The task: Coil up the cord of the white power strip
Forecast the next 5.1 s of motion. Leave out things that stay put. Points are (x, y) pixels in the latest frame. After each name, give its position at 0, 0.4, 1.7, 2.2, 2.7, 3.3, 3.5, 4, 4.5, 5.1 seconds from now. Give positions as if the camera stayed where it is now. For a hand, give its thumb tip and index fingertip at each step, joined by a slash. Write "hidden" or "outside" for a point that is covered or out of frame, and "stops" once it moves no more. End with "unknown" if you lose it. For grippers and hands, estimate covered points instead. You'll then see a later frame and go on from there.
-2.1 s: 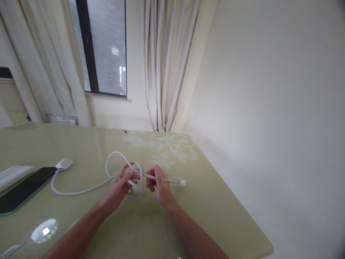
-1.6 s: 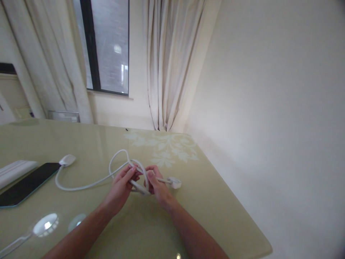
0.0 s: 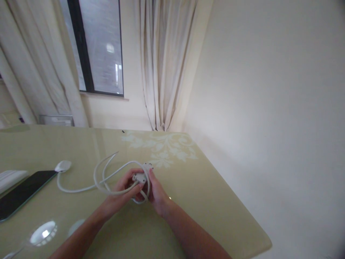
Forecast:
white power strip with cord: (142, 175) (134, 168) (115, 163) (172, 147) (176, 162) stops
left hand: (144, 185)/(145, 171) (134, 171)/(132, 165) (113, 145)/(119, 154) (174, 139)/(171, 147) (178, 153)/(176, 151) (152, 178)/(150, 180) (149, 174)/(145, 174) (148, 175)/(150, 175) (151, 182)/(150, 171) (153, 186)/(155, 180)
right hand: (148, 168)/(136, 183) (160, 161)/(160, 171) (168, 160)/(170, 164) (160, 170)/(161, 168) unknown

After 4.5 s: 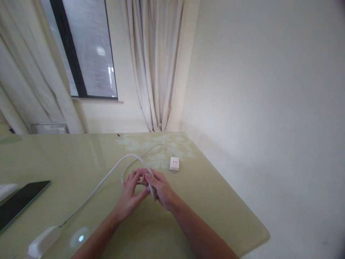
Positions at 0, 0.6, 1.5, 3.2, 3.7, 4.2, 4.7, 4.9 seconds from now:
white power strip with cord: (174, 164) (174, 164) (174, 164) (177, 165) (177, 165) (176, 167) (161, 169) (170, 170)
left hand: (148, 185)/(147, 174) (151, 188)/(153, 182) (150, 187)/(154, 187) (126, 168)/(128, 172) (152, 190)/(144, 192) (128, 169)/(127, 176) (134, 171)/(133, 170) (141, 174)/(141, 172)
right hand: (146, 173)/(142, 179) (152, 167)/(150, 167) (143, 181)/(141, 182) (143, 190)/(131, 197) (145, 174)/(141, 185) (141, 200)/(140, 197) (138, 185)/(135, 187) (142, 175)/(138, 176)

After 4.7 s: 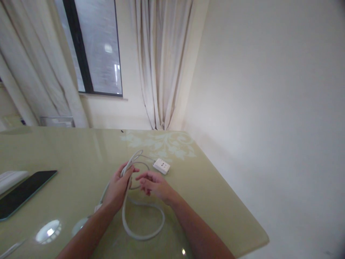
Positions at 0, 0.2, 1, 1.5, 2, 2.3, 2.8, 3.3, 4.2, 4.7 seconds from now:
white power strip with cord: (162, 166) (171, 168) (134, 165) (144, 168) (152, 166) (183, 124) (223, 94) (215, 110) (183, 160) (192, 158)
left hand: (136, 166)/(135, 166) (142, 170)/(143, 168) (119, 162)/(123, 171) (142, 167)/(142, 164) (133, 160)/(134, 165) (136, 160)/(136, 163) (142, 167)/(144, 165) (144, 173)/(144, 171) (151, 172)/(152, 180) (144, 170)/(143, 168)
right hand: (139, 180)/(136, 182) (144, 171)/(140, 171) (131, 213)/(125, 206) (138, 178)/(143, 163) (148, 177)/(152, 159) (181, 128)/(188, 117) (222, 95)/(216, 94) (215, 110)/(211, 110) (185, 159)/(182, 160) (153, 168)/(151, 173)

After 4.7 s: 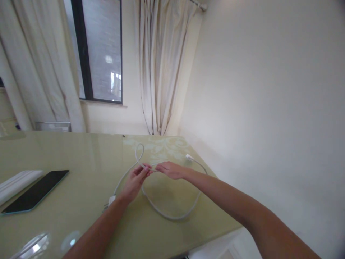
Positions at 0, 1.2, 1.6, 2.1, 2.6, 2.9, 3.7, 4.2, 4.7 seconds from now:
white power strip with cord: (189, 158) (204, 161) (197, 164) (187, 170) (173, 182) (150, 168) (152, 161) (152, 162) (158, 182)
left hand: (149, 168)/(148, 167) (160, 188)/(161, 180) (165, 193)/(163, 171) (166, 187)/(161, 167) (137, 160)/(140, 160) (116, 157)/(118, 150) (124, 167)/(123, 170) (122, 167)/(122, 166) (132, 174)/(131, 173)

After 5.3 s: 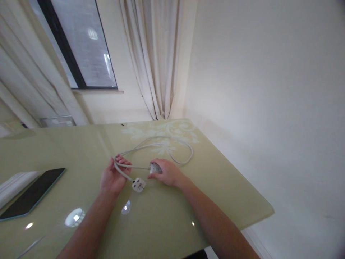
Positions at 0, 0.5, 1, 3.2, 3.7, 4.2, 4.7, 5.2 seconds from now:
white power strip with cord: (155, 169) (146, 173) (143, 172) (116, 152) (108, 146) (128, 132) (157, 141) (158, 140)
left hand: (114, 159)/(117, 156) (125, 155)/(134, 153) (133, 156)/(136, 165) (119, 161)/(120, 157) (102, 155)/(110, 154) (111, 153)/(123, 156) (129, 158)/(140, 165) (142, 165)/(153, 159)
right hand: (147, 177)/(149, 164) (136, 173)/(140, 170) (140, 167)/(141, 165) (203, 147)/(199, 154) (193, 142)/(195, 153) unknown

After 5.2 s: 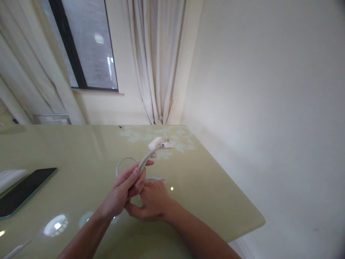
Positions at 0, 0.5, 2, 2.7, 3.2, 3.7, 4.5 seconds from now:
white power strip with cord: (156, 144) (172, 184) (190, 186) (186, 165) (168, 192) (163, 194) (162, 187)
left hand: (139, 168)/(150, 163) (143, 170)/(153, 174) (152, 171)/(152, 175) (140, 166)/(140, 171) (139, 163)/(138, 163) (142, 163)/(139, 167) (150, 171)/(150, 168)
right hand: (126, 205)/(131, 193) (128, 200)/(129, 194) (164, 154)/(158, 152) (161, 159)/(166, 146) (163, 155)/(159, 161) (151, 170)/(154, 164) (164, 154)/(165, 160)

